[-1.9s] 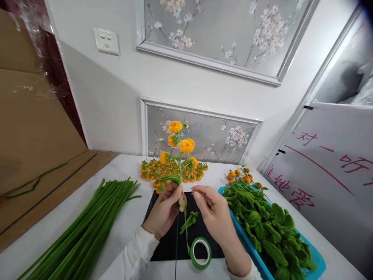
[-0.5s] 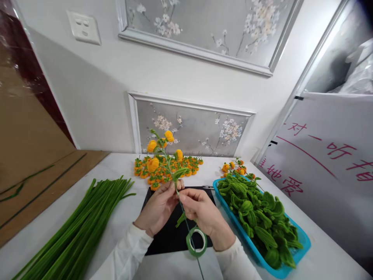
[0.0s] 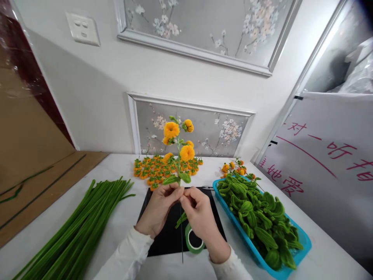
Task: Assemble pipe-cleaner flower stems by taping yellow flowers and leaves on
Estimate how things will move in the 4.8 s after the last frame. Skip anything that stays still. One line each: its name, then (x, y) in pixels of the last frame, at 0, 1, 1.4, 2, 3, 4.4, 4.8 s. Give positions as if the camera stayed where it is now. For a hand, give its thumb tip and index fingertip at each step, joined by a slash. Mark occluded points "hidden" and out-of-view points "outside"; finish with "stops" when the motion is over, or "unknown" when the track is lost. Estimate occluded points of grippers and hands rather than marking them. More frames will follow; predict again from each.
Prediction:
yellow pipe-cleaner flower stem: (179, 176) (173, 177) (178, 174) (173, 174) (177, 170) (177, 167) (166, 163)
left hand: (185, 189)/(182, 192) (180, 185)/(176, 188) (183, 188)/(183, 189) (178, 184)/(182, 188) (180, 187)/(179, 186) (181, 190)/(181, 186) (174, 183)/(175, 183)
right hand: (181, 196)/(182, 205) (177, 199)/(176, 211) (177, 199)/(178, 213) (176, 203)/(176, 214) (175, 201)/(175, 214) (173, 205)/(177, 219) (172, 207)/(170, 215)

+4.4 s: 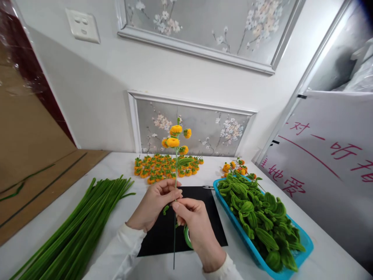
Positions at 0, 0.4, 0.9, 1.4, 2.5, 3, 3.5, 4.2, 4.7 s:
yellow pipe-cleaner flower stem: (177, 166) (165, 162) (168, 161) (158, 156) (162, 156) (157, 155) (161, 155) (160, 154) (169, 152)
green floral tape roll: (190, 237) (189, 239) (187, 238) (186, 237) (185, 236) (184, 233) (184, 233) (182, 231) (181, 232)
left hand: (181, 189)/(181, 185) (173, 183)/(175, 182) (179, 188)/(178, 179) (170, 183)/(171, 173) (172, 183)/(175, 172) (166, 180)/(171, 169) (174, 183)/(171, 183) (173, 185)/(171, 184) (177, 191)/(179, 181)
right hand: (172, 204)/(176, 218) (171, 207)/(169, 214) (173, 203)/(172, 214) (170, 209)/(168, 214) (171, 207)/(170, 213) (171, 208)/(169, 215) (174, 206)/(170, 211) (173, 210)/(169, 214) (176, 208)/(172, 216)

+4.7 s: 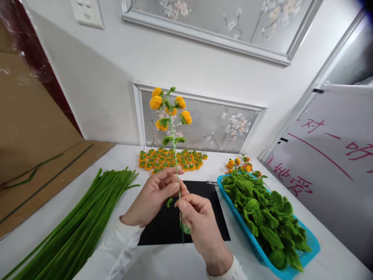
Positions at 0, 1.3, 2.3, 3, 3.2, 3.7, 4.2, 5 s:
yellow pipe-cleaner flower stem: (174, 145) (166, 144) (163, 141) (162, 138) (155, 141) (163, 141) (163, 138) (159, 133)
green floral tape roll: (185, 225) (186, 226) (186, 225) (184, 235) (183, 235) (183, 237) (180, 242) (180, 242)
left hand: (182, 184)/(184, 175) (174, 173)/(181, 169) (176, 172)/(178, 162) (173, 171)/(170, 163) (172, 170)/(171, 161) (179, 179)/(181, 165) (175, 177)/(177, 159) (172, 173)/(174, 163)
right hand: (180, 201)/(176, 209) (177, 203)/(174, 209) (174, 203)/(172, 211) (176, 204)/(171, 211) (176, 203)/(172, 209) (180, 200)/(172, 207) (177, 205)/(173, 213) (173, 207)/(170, 213)

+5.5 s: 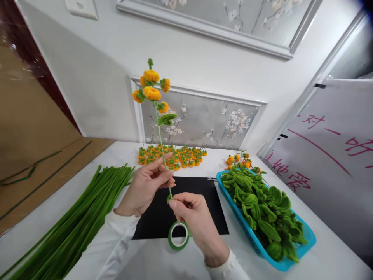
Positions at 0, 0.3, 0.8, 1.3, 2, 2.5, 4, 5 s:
yellow pipe-cleaner flower stem: (159, 127) (144, 129) (149, 122) (150, 123) (135, 124) (129, 128) (128, 133) (163, 126)
left hand: (174, 170)/(174, 166) (169, 165)/(169, 155) (166, 163)/(170, 154) (174, 170)/(171, 150) (169, 171)/(167, 147) (169, 169)/(165, 153) (168, 164)/(160, 169) (177, 170)/(173, 171)
right hand: (170, 203)/(169, 207) (173, 200)/(169, 203) (171, 201)/(166, 204) (178, 197)/(174, 202) (182, 193)/(176, 204) (180, 197)/(173, 203) (183, 198)/(178, 198) (190, 196)/(186, 199)

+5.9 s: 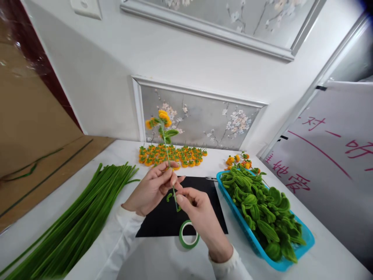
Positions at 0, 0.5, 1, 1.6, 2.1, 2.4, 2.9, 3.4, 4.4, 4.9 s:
yellow pipe-cleaner flower stem: (165, 141) (158, 129) (173, 131) (166, 123) (163, 125) (160, 126) (153, 125) (158, 136) (156, 128) (133, 130)
green floral tape roll: (189, 234) (189, 234) (188, 235) (186, 235) (185, 235) (186, 237) (184, 240) (179, 242) (172, 245) (168, 241)
left hand: (174, 171)/(179, 167) (181, 176)/(180, 157) (179, 174)/(176, 152) (178, 175)/(176, 154) (176, 175)/(178, 154) (175, 178)/(178, 160) (174, 176)/(178, 162) (174, 170)/(170, 165) (183, 173)/(180, 151) (172, 167)/(164, 147)
right hand: (178, 196)/(176, 202) (180, 195)/(176, 206) (179, 203)/(176, 214) (176, 200)/(174, 207) (171, 205)/(169, 210) (172, 212)/(165, 213) (169, 211)/(166, 216) (178, 206)/(175, 217) (193, 198)/(183, 206) (203, 177)/(204, 175)

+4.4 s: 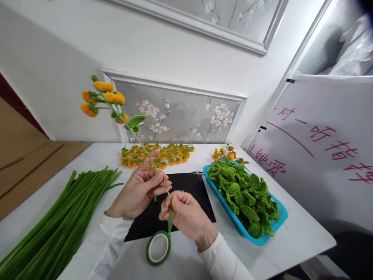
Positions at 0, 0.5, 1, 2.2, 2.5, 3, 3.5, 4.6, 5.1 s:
yellow pipe-cleaner flower stem: (129, 129) (103, 134) (90, 146) (90, 146) (87, 146) (87, 145) (88, 145) (115, 135) (130, 140)
small metal snips: (198, 173) (191, 173) (185, 173) (175, 186) (174, 186) (174, 185) (172, 184) hidden hidden
left hand: (164, 174)/(160, 152) (153, 169)/(143, 149) (150, 167)/(135, 150) (148, 166)/(132, 151) (149, 166)/(132, 150) (148, 165)/(131, 150) (149, 166)/(133, 150) (165, 174)/(153, 154) (165, 176)/(157, 154)
right hand: (175, 197)/(166, 207) (190, 175)/(191, 172) (189, 170)/(183, 165) (174, 188)/(170, 189) (169, 187)/(168, 192) (171, 186)/(168, 188) (168, 186)/(171, 195) (177, 184)/(174, 196) (178, 193)/(176, 202)

